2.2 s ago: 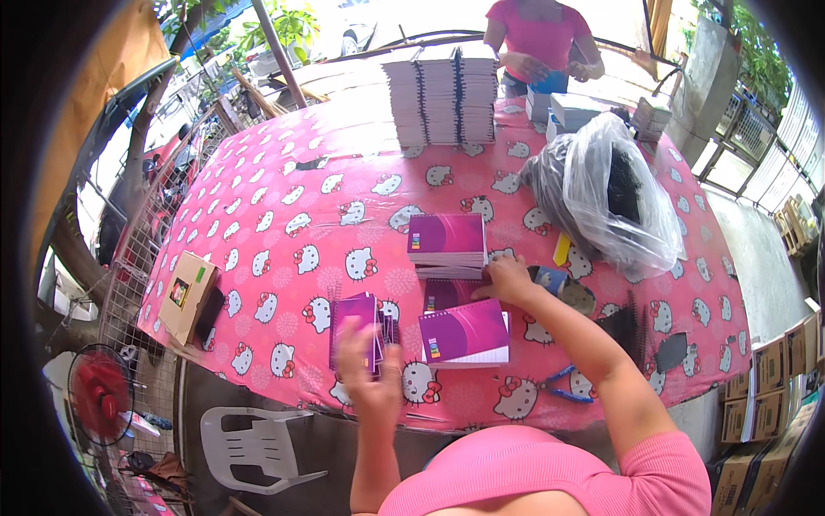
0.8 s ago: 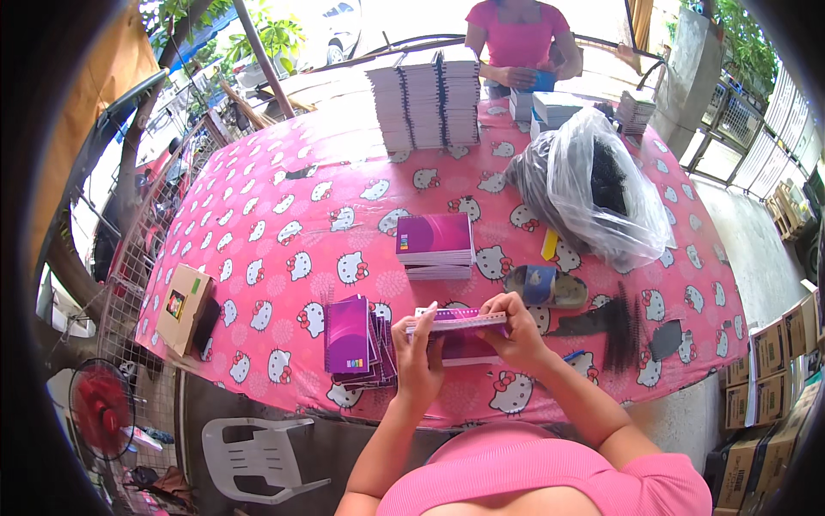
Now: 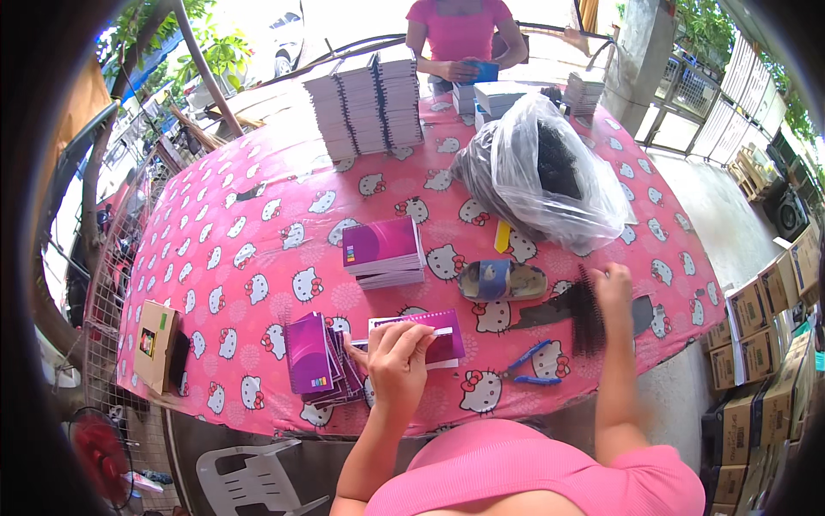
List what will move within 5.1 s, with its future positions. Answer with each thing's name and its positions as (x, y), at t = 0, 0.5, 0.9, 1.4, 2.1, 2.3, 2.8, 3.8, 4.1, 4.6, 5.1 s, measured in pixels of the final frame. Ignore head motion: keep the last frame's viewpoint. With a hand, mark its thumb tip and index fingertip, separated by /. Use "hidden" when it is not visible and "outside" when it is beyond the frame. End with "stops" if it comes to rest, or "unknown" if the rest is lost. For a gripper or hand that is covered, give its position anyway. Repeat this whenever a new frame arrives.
purple notebook: (402, 338) (401, 337) (401, 337) (400, 336) (400, 337) (400, 336) (403, 339) (422, 335) (426, 339) (430, 334) (406, 317)
blue-strapped slipper: (501, 280) (501, 280) (501, 280) (501, 280) (501, 280) (501, 280) (499, 281) (450, 284) (464, 285) (423, 284) (489, 283)
black spiral coil: hidden hidden (463, 320) (444, 325) (430, 333) (425, 333) (425, 336) (427, 324) (430, 328) (436, 326) (423, 309)
left hand: (430, 333)/(427, 332) (430, 331)/(425, 326) (432, 334)/(431, 331) (431, 336)/(427, 328) (429, 340)/(424, 327) (425, 340)/(418, 321) (430, 342)/(421, 320) (411, 331)/(392, 310) (400, 334)/(386, 318) (393, 336)/(384, 315) (426, 358)/(414, 348)
right hand: (585, 278)/(596, 273) (576, 285)/(573, 278) (464, 333)/(455, 316) (453, 341)/(446, 320) (440, 338)/(446, 319) (440, 333)/(447, 324) (511, 263)/(516, 247) (483, 285)/(461, 264) (463, 291)/(442, 269) (453, 294)/(431, 273) (518, 364)/(519, 328)

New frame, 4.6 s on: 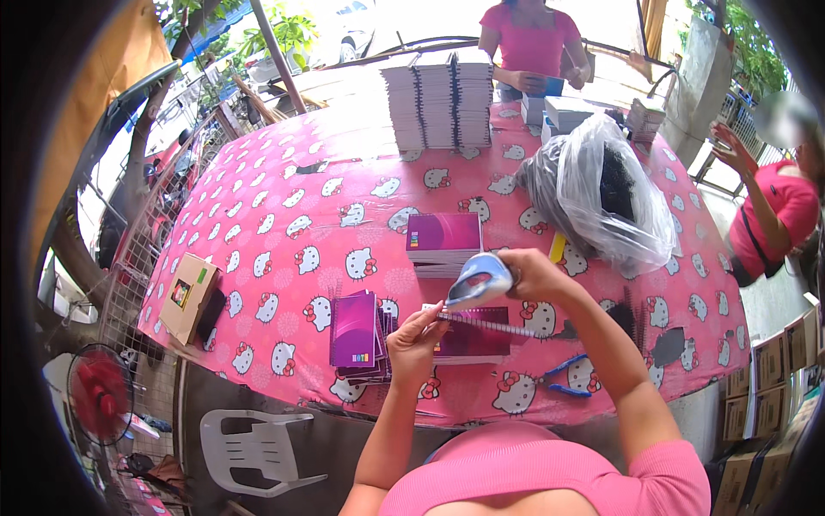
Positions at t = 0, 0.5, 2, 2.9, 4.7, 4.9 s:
purple notebook: (477, 332) (461, 310) (353, 333) stops
blue-strapped slipper: (481, 281) (541, 292) stops
blue-handled pliers: (563, 378) (556, 379) (585, 363) stops
black spiral coil: (487, 324) (483, 303) hidden hidden hidden hidden
left hand: (444, 327)/(439, 305) (476, 351)/(469, 339) (363, 295)/(347, 266) (487, 341)/(482, 324) stops
right hand: (506, 296)/(489, 272) (552, 375)/(560, 340) (497, 331)/(509, 320) (495, 347)/(504, 328) (508, 343)/(514, 318) (506, 340)/(513, 324)

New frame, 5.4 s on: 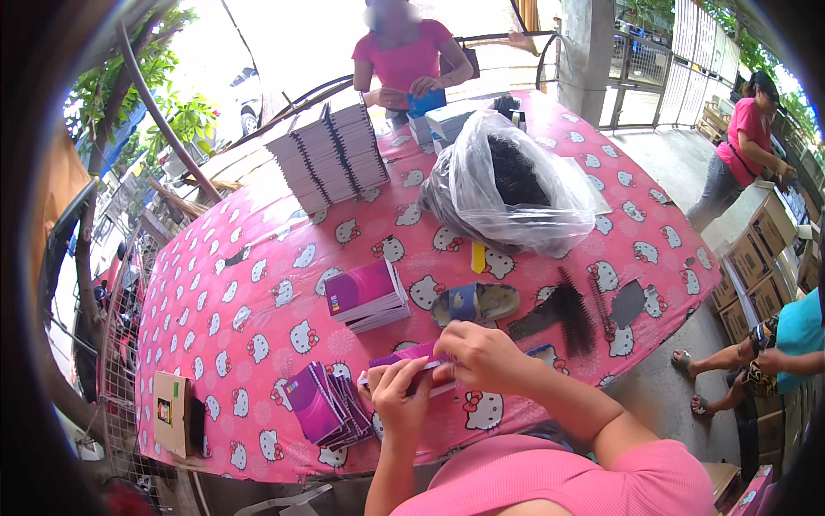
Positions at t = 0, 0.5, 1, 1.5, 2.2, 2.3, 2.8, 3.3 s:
purple notebook: (406, 372) (401, 374) (406, 373) (416, 367) (410, 369) (412, 371) (448, 357) (424, 379)
blue-strapped slipper: (476, 303) (476, 303) (474, 296) (441, 332) (407, 324) (411, 329) (455, 316) (459, 315)
black spiral coil: (436, 361) (431, 368) (430, 368) (426, 363) (422, 358) (423, 359) (448, 351) (417, 376)
left hand: (429, 373)/(422, 361) (429, 375)/(420, 364) (429, 373)/(415, 362) (430, 368)/(404, 349) (382, 374)/(371, 358) (383, 376)/(373, 360) (409, 375)/(400, 360) (414, 391)/(406, 371)
right hand: (443, 368)/(445, 355) (435, 366)/(443, 359) (495, 316)/(496, 289) (471, 330)/(443, 311) (444, 329)/(414, 310) (440, 327)/(414, 309) (463, 322)/(459, 301) (422, 387)/(410, 370)

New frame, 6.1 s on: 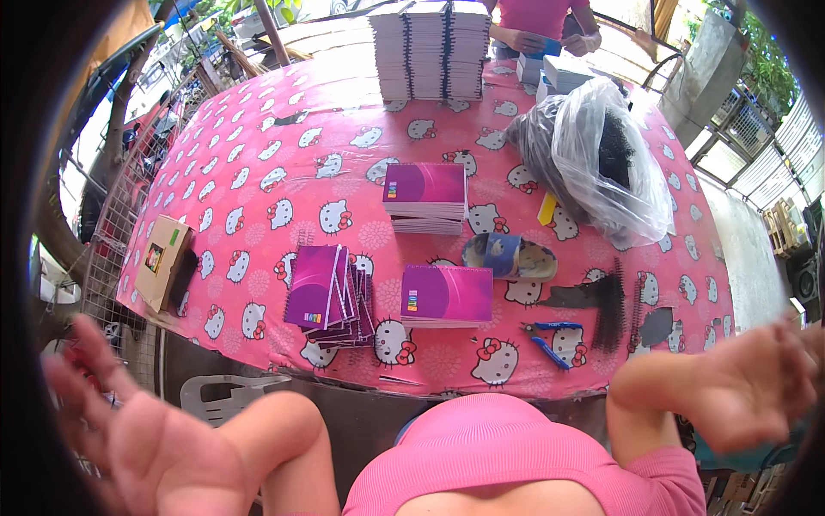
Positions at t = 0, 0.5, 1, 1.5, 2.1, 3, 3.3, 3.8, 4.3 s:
purple notebook: (446, 294) (465, 289) (450, 287) (452, 286) (450, 288) (449, 286) (451, 285) stops
black spiral coil: hidden hidden hidden hidden (510, 291) (497, 285) (488, 288) (477, 288) (474, 290)
right hand: (743, 420)/(781, 367) (485, 288)/(502, 274) (476, 307)/(484, 290) (627, 287)/(636, 285) (511, 298)/(511, 280) (505, 293)/(502, 285) (497, 294)/(499, 281) (483, 295)/(495, 281) (522, 278)/(526, 256)

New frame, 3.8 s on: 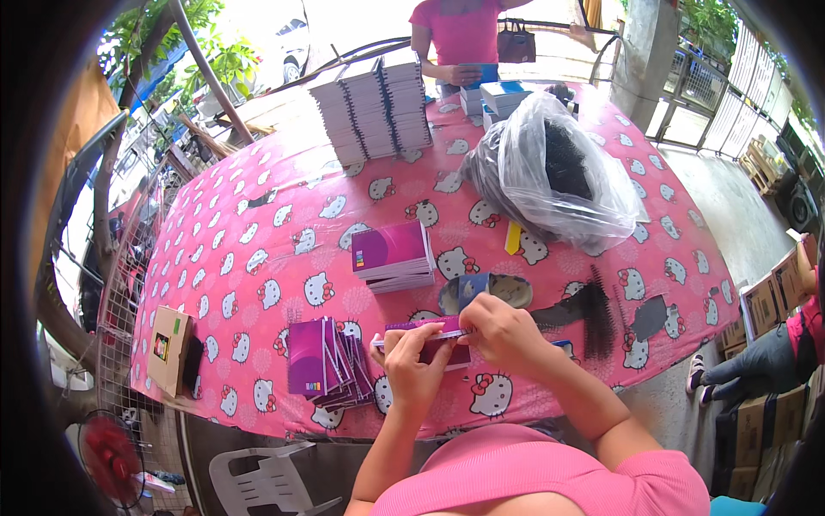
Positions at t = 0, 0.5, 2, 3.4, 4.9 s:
purple notebook: (420, 338) (425, 338) (435, 332) (448, 357) (415, 336)
blue-strapped slipper: (485, 292) (480, 292) (446, 278) (488, 292) (488, 292)
black spiral coil: (451, 333) (450, 334) (442, 322) (456, 354) (434, 331)
left hand: (448, 344)/(439, 327) (454, 342)/(441, 328) (413, 329)/(396, 313) (448, 361)/(443, 340) (439, 370)/(433, 360)
right hand: (457, 339)/(466, 323) (502, 309)/(502, 287) (468, 297)/(450, 273) (469, 357)/(465, 346) (549, 367)/(545, 343)

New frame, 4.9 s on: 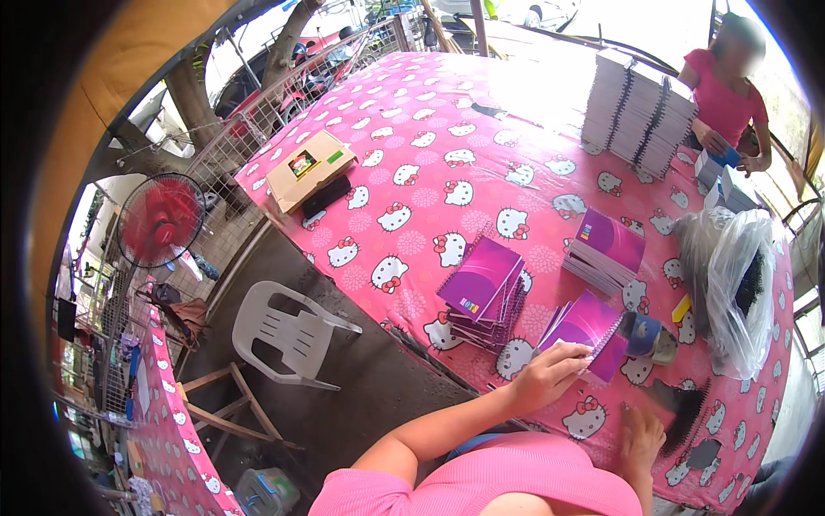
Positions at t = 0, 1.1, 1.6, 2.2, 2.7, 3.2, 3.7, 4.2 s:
purple notebook: (583, 329) (601, 333) (496, 271) (492, 277) stops
blue-handled pliers: hidden (601, 396) (620, 405) (624, 413) stops
black spiral coil: (605, 338) (613, 336) (475, 278) hidden hidden hidden hidden hidden
left hand: (579, 371)/(587, 360) (579, 352)/(585, 346) (473, 235)/(479, 220) (428, 202)/(405, 181) (372, 216)/(352, 206) (560, 334)/(536, 297) (570, 345)/(549, 323) (564, 349)/(544, 313)
right hand: (624, 431)/(639, 410) (604, 386)/(585, 387) (603, 411)/(629, 394) outside (615, 507)/(619, 504) (622, 368)/(620, 358) (603, 345)/(601, 347) (617, 352)/(629, 344)

